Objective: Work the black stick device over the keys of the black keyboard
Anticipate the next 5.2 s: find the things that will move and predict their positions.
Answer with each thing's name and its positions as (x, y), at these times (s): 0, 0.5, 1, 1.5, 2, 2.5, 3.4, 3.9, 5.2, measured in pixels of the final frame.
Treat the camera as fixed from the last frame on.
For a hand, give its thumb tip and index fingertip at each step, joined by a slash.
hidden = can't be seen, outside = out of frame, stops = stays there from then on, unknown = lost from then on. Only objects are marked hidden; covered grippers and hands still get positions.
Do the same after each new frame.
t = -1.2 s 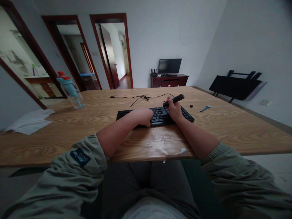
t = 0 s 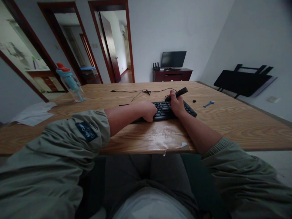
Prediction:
black stick device: (177, 94) (177, 95) (177, 95) (176, 95) (149, 116) (149, 116) (181, 94) (203, 102) (219, 101)
black space bar keycap: hidden hidden (143, 116) (144, 117) (143, 119) (144, 119) (170, 95) (194, 105) (195, 104)
left hand: (150, 121)/(151, 119) (148, 119)/(151, 116) (139, 120)/(139, 117) (139, 122)/(137, 118) (140, 120)/(139, 117) (141, 120)/(140, 117) (131, 99)/(130, 96) (121, 102)/(121, 100) (121, 103)/(121, 102)
right hand: (171, 90)/(168, 100) (171, 90)/(168, 99) (171, 91)/(168, 100) (170, 92)/(167, 99) (150, 118)/(147, 116) (149, 119)/(148, 115) (178, 98)/(177, 96) (197, 107)/(196, 107) (216, 106)/(217, 105)

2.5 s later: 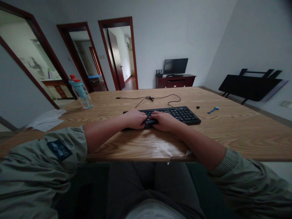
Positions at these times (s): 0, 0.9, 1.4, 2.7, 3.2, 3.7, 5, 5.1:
black stick device: (152, 122) (184, 100) (207, 108) (225, 106) (208, 106) (206, 107) (204, 106) (204, 105)
black space bar keycap: (147, 125) (173, 101) (198, 111) stops
left hand: (145, 126)/(143, 123) (135, 105)/(134, 102) (126, 108)/(125, 107) (125, 109)/(125, 108) (126, 109)/(125, 108) (126, 110)/(126, 109) (123, 113)/(125, 109) (123, 113)/(125, 110)
right hand: (153, 125)/(151, 121) (181, 105)/(180, 102) (201, 113)/(201, 112) (222, 112)/(223, 111) (205, 110)/(205, 109) (204, 112)/(203, 110) (202, 110)/(199, 107) (202, 110)/(199, 107)

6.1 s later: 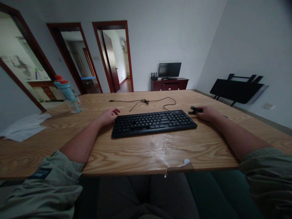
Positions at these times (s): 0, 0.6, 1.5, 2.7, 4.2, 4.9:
black stick device: (197, 109) (184, 115) (154, 127) (167, 109) (169, 117) (168, 116)
left hand: (117, 117)/(119, 114) (118, 115)/(122, 111) (120, 130)/(126, 122) (133, 130)/(134, 134) (148, 129)/(150, 128) (148, 129)/(151, 129)

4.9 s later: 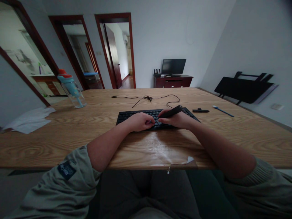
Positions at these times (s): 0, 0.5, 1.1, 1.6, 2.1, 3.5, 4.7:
black stick device: (172, 113) (172, 111) (172, 108) (170, 114) (166, 111) (161, 109) (150, 104)
left hand: (151, 125)/(154, 126) (152, 125)/(154, 127) (153, 124)/(155, 124) (153, 125)/(155, 127) (152, 124)/(153, 125) (126, 107)/(127, 108) (126, 107)/(126, 108)
right hand: (159, 120)/(158, 118) (157, 117)/(161, 121) (158, 115)/(162, 118) (158, 121)/(160, 123) (157, 120)/(158, 122) (149, 110)/(156, 115) (145, 109)/(150, 113)

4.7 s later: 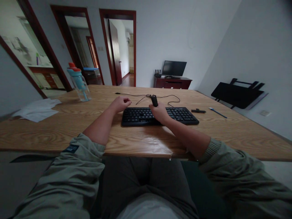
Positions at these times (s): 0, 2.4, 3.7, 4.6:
black stick device: (155, 102) (204, 105) stops
left hand: (131, 103)/(131, 105) (121, 106)/(120, 107) (121, 102)/(121, 101) (121, 102)/(121, 101)
right hand: (149, 106)/(155, 109) (201, 108)/(203, 110) (199, 110)/(196, 110) (201, 109)/(199, 109)

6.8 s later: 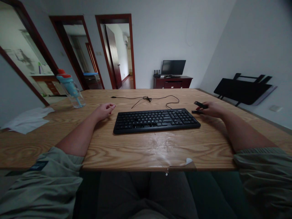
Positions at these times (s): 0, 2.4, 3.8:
black stick device: (201, 105) hidden (175, 115)
left hand: (115, 107)/(115, 108) (116, 107)/(115, 109) (156, 127)/(158, 124)

